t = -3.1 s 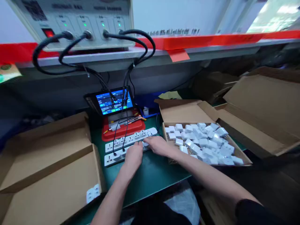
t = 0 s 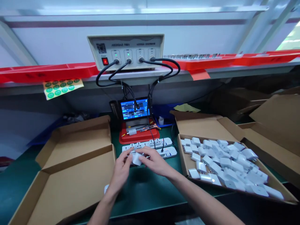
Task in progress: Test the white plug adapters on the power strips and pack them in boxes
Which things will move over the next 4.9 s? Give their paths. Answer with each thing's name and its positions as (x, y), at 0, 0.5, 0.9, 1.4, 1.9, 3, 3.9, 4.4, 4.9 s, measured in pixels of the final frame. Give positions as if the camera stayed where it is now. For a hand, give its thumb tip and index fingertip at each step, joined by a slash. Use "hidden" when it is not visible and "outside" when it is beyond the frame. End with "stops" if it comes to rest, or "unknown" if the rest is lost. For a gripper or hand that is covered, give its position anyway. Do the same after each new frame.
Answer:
black test cable: (150, 126) (150, 126) (150, 126) (150, 126) (150, 126) (150, 126) (141, 125) (133, 131) (136, 131)
black test cable: (158, 128) (158, 128) (158, 128) (158, 128) (158, 128) (158, 128) (156, 127) (145, 131) (145, 131)
white plug adapter: hidden hidden hidden hidden (182, 162) (132, 159) stops
white plug adapter: hidden hidden hidden (207, 140) (194, 147) (138, 157) (141, 156) stops
right hand: (139, 157)/(134, 153) (155, 167)/(151, 164) (201, 144)/(200, 142) (209, 142)/(207, 138) (194, 149)/(192, 146) (144, 159)/(139, 157) (156, 151)/(157, 152) (140, 154)/(140, 155) (142, 155)/(142, 154)

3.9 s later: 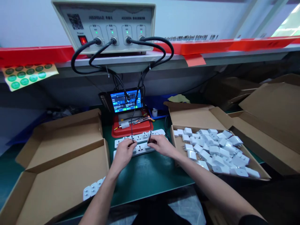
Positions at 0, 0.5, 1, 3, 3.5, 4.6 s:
black test cable: (133, 119) (124, 125) (128, 125) (129, 121) stops
black test cable: (148, 119) (137, 124) (137, 125) (138, 122) stops
white plug adapter: hidden hidden hidden hidden (202, 158) (148, 145)
white plug adapter: hidden hidden hidden hidden (212, 155) (156, 142)
left hand: (136, 143)/(136, 146) (123, 148)/(123, 152) (123, 149)/(123, 152) (169, 161)/(172, 157) (196, 161)/(201, 164) (146, 145)/(147, 142)
right hand: (149, 144)/(149, 145) (133, 148)/(133, 149) (134, 149)/(135, 147) (225, 164)/(220, 161) (221, 164)/(218, 167) (160, 143)/(155, 141)

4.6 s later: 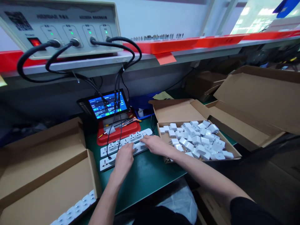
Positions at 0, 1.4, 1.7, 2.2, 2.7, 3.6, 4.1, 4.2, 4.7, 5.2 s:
black test cable: (110, 129) (109, 127) (121, 124) (124, 123) (128, 127) stops
black test cable: (121, 128) (136, 123) (138, 123) (137, 123) (138, 126) stops
white plug adapter: (111, 161) (111, 161) (111, 161) (111, 161) (111, 160) (109, 160) (71, 187) hidden hidden hidden
white plug adapter: (119, 156) (119, 156) hidden hidden hidden (114, 161) (80, 184) hidden hidden hidden
left hand: (132, 149)/(134, 145) (116, 153)/(117, 155) (133, 146)/(134, 149) (134, 145)/(135, 148) (129, 151)/(128, 144) (107, 156)/(109, 148) (84, 177)/(81, 181) unknown
right hand: (147, 144)/(142, 143) (142, 140)/(142, 142) (142, 143)/(143, 144) (142, 144)/(144, 145) (139, 144)/(142, 145) (115, 159)/(111, 153) (147, 154)/(144, 151) (158, 151)/(155, 148) (178, 147)/(178, 141) (186, 132)/(181, 126)

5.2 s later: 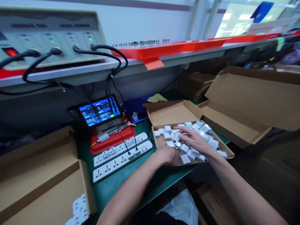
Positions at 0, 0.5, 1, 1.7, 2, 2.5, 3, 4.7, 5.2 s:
black test cable: (121, 134) (121, 134) (121, 134) (120, 133) (109, 132) (99, 140) (104, 140) hidden (101, 139)
black test cable: (133, 131) (133, 131) (133, 131) (132, 131) (128, 128) (116, 135) (116, 136) hidden (114, 135)
white plug adapter: (180, 136) (130, 160) (111, 167) stops
left hand: (171, 161)/(172, 159) (114, 172)/(113, 168) (102, 174)/(107, 167) (129, 156)/(130, 155) (118, 157)/(119, 160) (100, 168)/(101, 173) (101, 170)/(103, 172) unknown
right hand: (180, 136)/(174, 129) (130, 163)/(127, 157) (118, 166)/(114, 166) (137, 151)/(139, 151) (131, 151)/(132, 152) (112, 164)/(113, 164) (112, 165)/(114, 165) (143, 165)/(141, 163) (170, 127)/(173, 126)

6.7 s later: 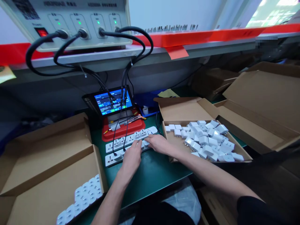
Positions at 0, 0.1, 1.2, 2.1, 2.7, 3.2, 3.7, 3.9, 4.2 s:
black test cable: (116, 127) (116, 127) (129, 120) (133, 124) stops
black test cable: (127, 124) (127, 124) (143, 120) (144, 123) stops
white plug adapter: (116, 157) (116, 157) (116, 157) (116, 157) (110, 168) hidden hidden hidden hidden
white plug adapter: (124, 154) hidden hidden (123, 153) (116, 166) hidden hidden hidden hidden
white plug adapter: hidden hidden hidden hidden hidden hidden hidden (204, 134) (218, 128)
left hand: (139, 149)/(141, 144) (133, 151)/(134, 148) (139, 143)/(140, 146) (114, 161)/(116, 156) (111, 166)/(110, 155) unknown
right hand: (149, 145)/(146, 142) (146, 147)/(143, 141) (148, 141)/(149, 142) (132, 155)/(127, 153) (113, 168)/(111, 160) (143, 168)/(139, 164) (202, 137)/(209, 134) (204, 137)/(205, 132) (216, 129)/(220, 127)

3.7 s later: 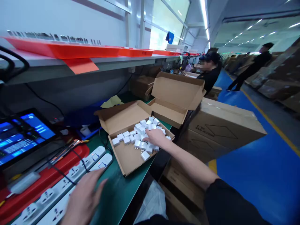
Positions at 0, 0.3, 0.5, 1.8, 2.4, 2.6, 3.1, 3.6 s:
black test cable: (55, 167) (55, 167) (55, 167) (55, 167) (54, 165) (24, 180) outside (13, 197)
black test cable: (76, 154) (76, 154) (76, 154) (76, 154) (76, 155) (69, 156) (46, 175) (46, 175)
white plug adapter: hidden (145, 136) (149, 128) outside outside stops
left hand: (107, 178)/(107, 168) (137, 141)/(141, 139) (140, 138)/(143, 137) outside (78, 192)/(80, 193) (55, 207)/(62, 207) outside outside
right hand: (145, 139)/(149, 133) (146, 138)/(146, 134) (148, 130)/(150, 127) (56, 224)/outside (89, 179)/(91, 179) (78, 187)/(80, 188) (46, 224)/(48, 223) outside/(51, 221)

